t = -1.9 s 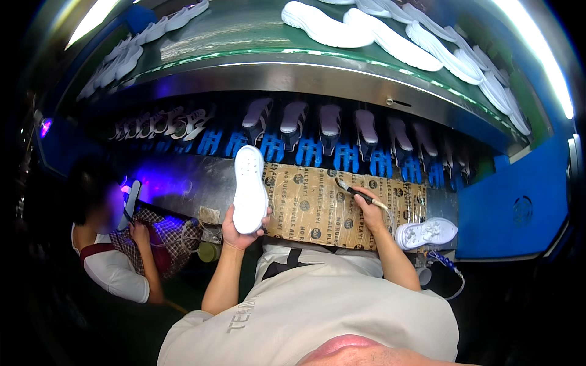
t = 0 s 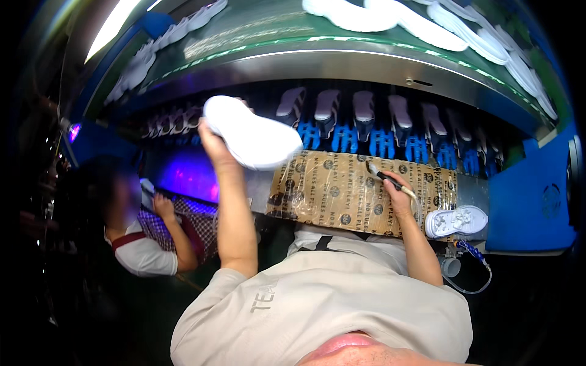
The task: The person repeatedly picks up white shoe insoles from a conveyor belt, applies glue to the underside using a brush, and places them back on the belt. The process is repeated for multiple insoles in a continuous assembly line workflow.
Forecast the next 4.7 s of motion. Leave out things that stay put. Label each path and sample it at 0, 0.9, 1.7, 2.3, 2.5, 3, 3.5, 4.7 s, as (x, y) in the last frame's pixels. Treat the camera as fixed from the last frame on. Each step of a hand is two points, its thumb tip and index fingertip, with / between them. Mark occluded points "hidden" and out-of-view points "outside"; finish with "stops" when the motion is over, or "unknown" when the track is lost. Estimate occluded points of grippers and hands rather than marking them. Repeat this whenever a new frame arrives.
glue brush with black handle and hose: (389, 179) (344, 184) (344, 218) (346, 221) (346, 211) (349, 197) (359, 185) (412, 161)
white shoe sole: (251, 135) (327, 189) (303, 156) (307, 136) (332, 141) (332, 162) (316, 167) (292, 45)
left hand: (218, 126)/(242, 110) (298, 169)/(329, 163) (272, 136)/(312, 127) (277, 102)/(328, 111) (317, 106)/(347, 119) (349, 133)/(346, 143) (338, 139)/(334, 146) outside/(303, 6)
right hand: (384, 182)/(382, 174) (335, 190)/(329, 178) (331, 235)/(321, 224) (335, 231)/(324, 219) (338, 219)/(324, 210) (343, 209)/(331, 199) (354, 197)/(342, 187) (399, 165)/(398, 148)

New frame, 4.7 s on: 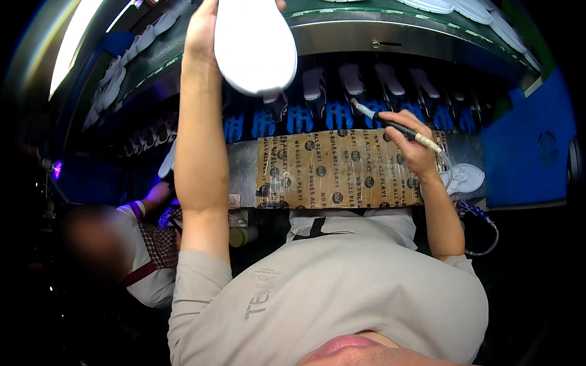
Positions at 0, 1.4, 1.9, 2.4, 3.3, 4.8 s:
glue brush with black handle and hose: (396, 126) (377, 170) (374, 161) (383, 148) (315, 149) (325, 199)
white shoe sole: (254, 37) outside stops
white shoe sole: hidden (156, 25) (171, 36) (248, 151) (304, 174) (291, 121)
left hand: outside (159, 36)/(150, 35) (177, 52)/(154, 60) (201, 136)/(222, 115) (266, 152)/(299, 139) (253, 85)/(300, 86)
right hand: (383, 133)/(379, 116) (371, 175)/(369, 161) (369, 164)/(366, 154) (376, 149)/(373, 143) (307, 162)/(298, 151) (318, 212)/(306, 204)

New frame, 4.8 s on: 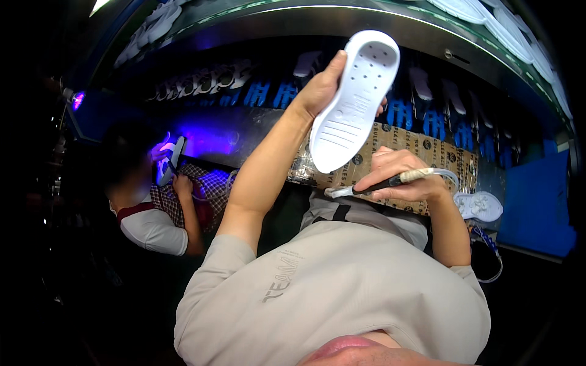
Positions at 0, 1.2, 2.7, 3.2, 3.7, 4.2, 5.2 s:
glue brush with black handle and hose: (379, 185) (406, 152) (409, 160) (401, 159) (403, 161) (404, 162) (380, 142)
white shoe sole: (354, 101) (327, 133) outside outside outside outside hidden
white shoe sole: hidden hidden hidden hidden (159, 26) (161, 26) (340, 169)
left hand: (339, 51)/(381, 69) (360, 97)/(354, 111) outside (163, 39)/(147, 40) (157, 40)/(139, 40) (161, 41)/(145, 52) (302, 138)/(339, 132)
right hand: (369, 195)/(358, 184) (396, 159)/(387, 147) (403, 161)/(402, 152) (399, 164)/(398, 153) (396, 161)/(395, 152) (395, 162)/(394, 152) (371, 144)/(366, 135)

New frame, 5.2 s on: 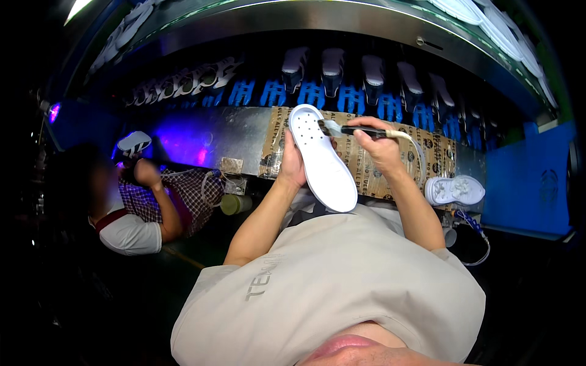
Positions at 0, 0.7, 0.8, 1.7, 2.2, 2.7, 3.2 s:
glue brush with black handle and hose: (363, 131) (340, 140) (337, 146) (349, 174) (353, 163) (364, 147) (385, 134)
white shoe sole: (322, 159) (313, 144) (312, 139) (314, 98) (328, 120) (309, 125) (294, 123)
left hand: (284, 130)/(320, 123) (281, 109)/(317, 104) (278, 105)/(316, 100) (291, 44)/(336, 58) (357, 74)/(350, 92) (345, 79)/(338, 99) (335, 77)/(326, 96)
right hand: (354, 133)/(349, 124) (329, 155)/(320, 143) (326, 156)/(318, 145) (338, 186)/(326, 176) (344, 170)/(331, 157) (356, 156)/(344, 145) (373, 139)/(362, 127)

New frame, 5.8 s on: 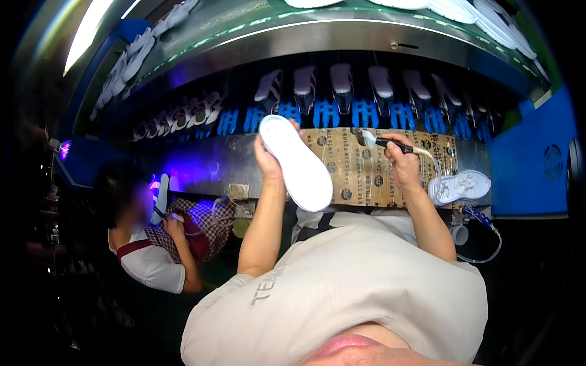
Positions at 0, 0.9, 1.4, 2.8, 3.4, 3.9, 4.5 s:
glue brush with black handle and hose: (392, 145) (330, 166) (333, 186) (365, 155) (379, 137) (382, 152) (381, 154)
white shoe sole: (296, 164) (311, 156) (292, 130) (304, 148) (284, 136) (281, 157) outside
left hand: (261, 136)/(288, 119) (281, 129)/(314, 122) (257, 111)/(297, 98) (327, 108)/(328, 123) (287, 102)/(313, 110) (262, 165)/(295, 154) outside
right hand: (387, 146)/(384, 139) (323, 176)/(312, 168) (323, 201)/(311, 189) (355, 166)/(343, 157) (365, 146)/(359, 134) (377, 155)/(374, 147) (375, 157)/(372, 149)

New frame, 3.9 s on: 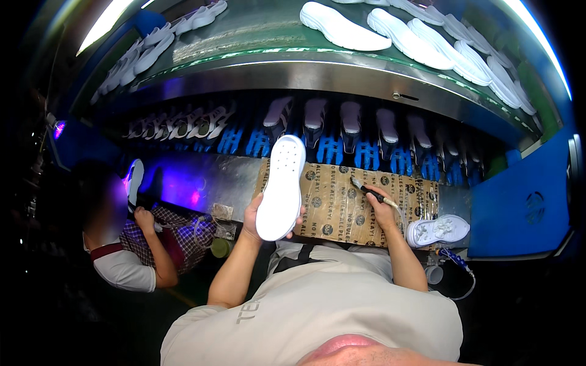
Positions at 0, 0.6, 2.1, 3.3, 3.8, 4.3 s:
glue brush with black handle and hose: (373, 193) (371, 195) (374, 190) (318, 204) (316, 225) (322, 226)
white shoe sole: (281, 188) outside hidden hidden hidden hidden
white shoe sole: hidden hidden (230, 114) (303, 192) (285, 173) (287, 151)
left hand: (261, 192)/(294, 186) (263, 17)/(264, 20) (173, 127)/(188, 111) (278, 169)/(308, 164) (259, 154)/(295, 147) (260, 119)/(305, 125)
right hand: (368, 195)/(365, 188) (365, 197)/(364, 189) (368, 191)/(367, 183) (308, 211)/(302, 201) (308, 236)/(298, 228) (312, 239)/(303, 230)

